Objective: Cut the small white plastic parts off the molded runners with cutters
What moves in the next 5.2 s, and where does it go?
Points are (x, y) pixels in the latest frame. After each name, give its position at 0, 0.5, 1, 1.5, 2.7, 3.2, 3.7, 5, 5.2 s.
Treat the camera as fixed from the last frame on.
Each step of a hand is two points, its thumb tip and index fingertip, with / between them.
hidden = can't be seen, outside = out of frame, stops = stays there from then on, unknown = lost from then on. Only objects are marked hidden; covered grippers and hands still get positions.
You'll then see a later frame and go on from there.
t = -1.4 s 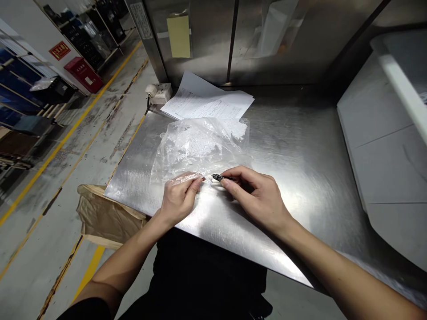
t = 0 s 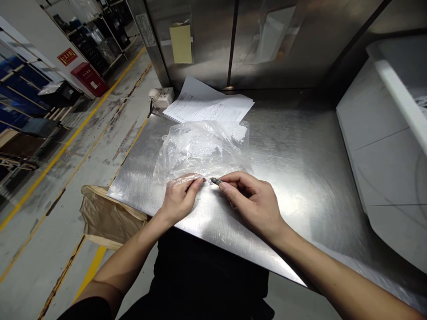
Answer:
small metal cutters: (216, 181) (222, 177) (220, 182) (225, 176) (237, 183) (230, 186) hidden (218, 178) (217, 179)
white plastic runner: (207, 180) (205, 182) (99, 215) hidden hidden hidden hidden hidden hidden
white plastic runner: hidden hidden hidden hidden hidden hidden (283, 225) (212, 189) (213, 191)
left hand: (202, 179)/(205, 185) (202, 183)/(205, 188) (98, 220)/(101, 217) (130, 209)/(133, 203) unknown
right hand: (220, 182)/(218, 184) (225, 180)/(222, 179) (221, 183)/(223, 181) (229, 179)/(227, 177) (215, 173)/(225, 178) (212, 183)/(224, 187) unknown

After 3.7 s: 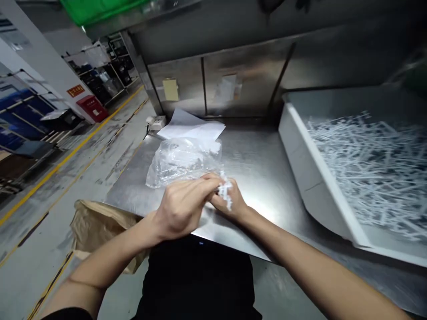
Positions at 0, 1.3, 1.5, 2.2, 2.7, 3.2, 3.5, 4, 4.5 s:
white plastic runner: (225, 189) (194, 189) stops
left hand: (208, 193)/(229, 186) (189, 189)/(193, 190) (189, 189)/(193, 190) (189, 190)/(193, 192) (189, 190)/(193, 194) (189, 190)/(193, 195) (189, 189)/(194, 191) (188, 188)/(193, 188) (189, 189)/(195, 188)

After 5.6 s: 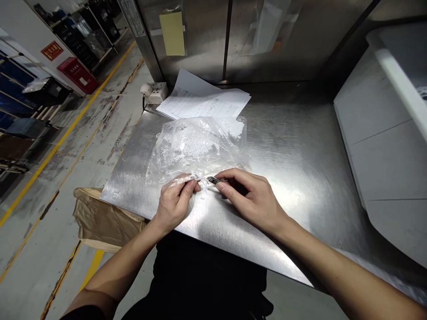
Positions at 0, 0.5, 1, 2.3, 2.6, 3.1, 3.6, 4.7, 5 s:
white plastic runner: (202, 182) (201, 182) (202, 181) (202, 181) (204, 181) (210, 189) (211, 189) (213, 192) (214, 192)
left hand: (194, 181)/(198, 191) (194, 181)/(198, 192) (195, 179)/(198, 191) (195, 180)/(198, 190) (197, 180)/(198, 192) (203, 189)/(206, 197) (204, 190)/(206, 199) (207, 191)/(208, 199) (208, 191)/(209, 198)
right hand: (217, 182)/(215, 181) (215, 184)/(213, 182) (217, 181)/(214, 184) (213, 187)/(211, 189) (218, 183)/(215, 184) (220, 178)/(218, 179) (218, 180)/(216, 179) (216, 185)/(213, 183) (216, 185)/(212, 184)

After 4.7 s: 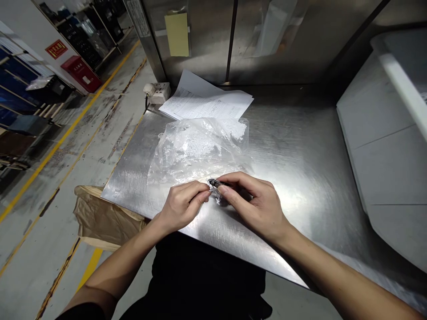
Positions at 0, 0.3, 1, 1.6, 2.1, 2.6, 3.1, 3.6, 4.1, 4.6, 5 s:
small metal cutters: (215, 183) (214, 183) (220, 176) (217, 180) (218, 183) (218, 185) (218, 183) (217, 185) (215, 182) (215, 187) (215, 187)
white plastic runner: (214, 193) (215, 192) (208, 188) (203, 184) (204, 185) (205, 187) (205, 187) (203, 188) (206, 183) stops
left hand: (208, 191)/(210, 199) (209, 192)/(210, 199) (203, 188)/(211, 191) (198, 185)/(199, 197) (199, 186)/(198, 199) (199, 188)/(201, 199) (198, 188)/(198, 201) (197, 189)/(198, 200) (198, 183)/(202, 188) stops
right hand: (218, 186)/(214, 184) (217, 186)/(214, 185) (222, 179)/(219, 179) (220, 183)/(217, 180) (224, 185)/(217, 182) (224, 186)/(217, 185) (224, 186)/(216, 185) (223, 186)/(216, 184) (219, 181)/(216, 184) (218, 190)/(214, 186) (219, 190)/(214, 187)

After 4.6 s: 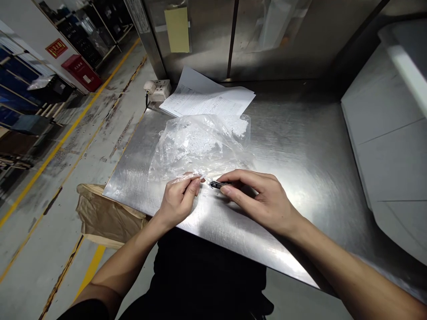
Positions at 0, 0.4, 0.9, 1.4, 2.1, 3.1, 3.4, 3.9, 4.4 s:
small metal cutters: (217, 185) (217, 185) (215, 185) (216, 181) (223, 173) (223, 172) (223, 172) (225, 171) (219, 169)
white plastic runner: (205, 180) (206, 180) (205, 182) (205, 180) (169, 217) hidden hidden hidden hidden
left hand: (199, 180)/(202, 187) (200, 180)/(202, 187) (199, 180)/(202, 188) (200, 180)/(204, 180) (162, 217)/(168, 215) (159, 180)/(155, 185) (156, 171)/(155, 180) (134, 200)/(134, 208) unknown
right hand: (220, 188)/(215, 184) (221, 187)/(216, 185) (218, 187)/(213, 185) (220, 182)/(216, 183) (226, 176)/(223, 175) (227, 178)/(223, 174) (226, 178)/(224, 174) (224, 175)/(221, 171) (215, 172)/(217, 168)

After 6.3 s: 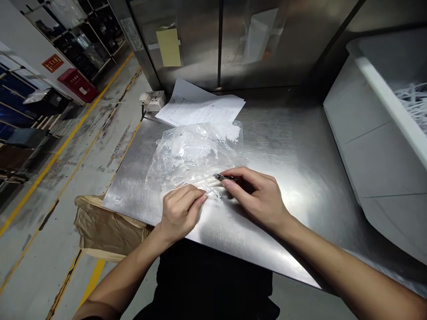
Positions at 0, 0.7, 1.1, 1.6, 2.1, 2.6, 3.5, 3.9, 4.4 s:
small metal cutters: (220, 177) (216, 184) (217, 184) (216, 185) (214, 181) (214, 187) (213, 189) (213, 184) (219, 177)
right hand: (222, 180)/(219, 177) (220, 187)/(217, 182) (221, 187)/(218, 183) (220, 188)/(216, 183) (219, 183)/(215, 182) (218, 189)/(215, 185) (217, 191)/(214, 187) (217, 184)/(214, 184) (222, 179)/(219, 180)

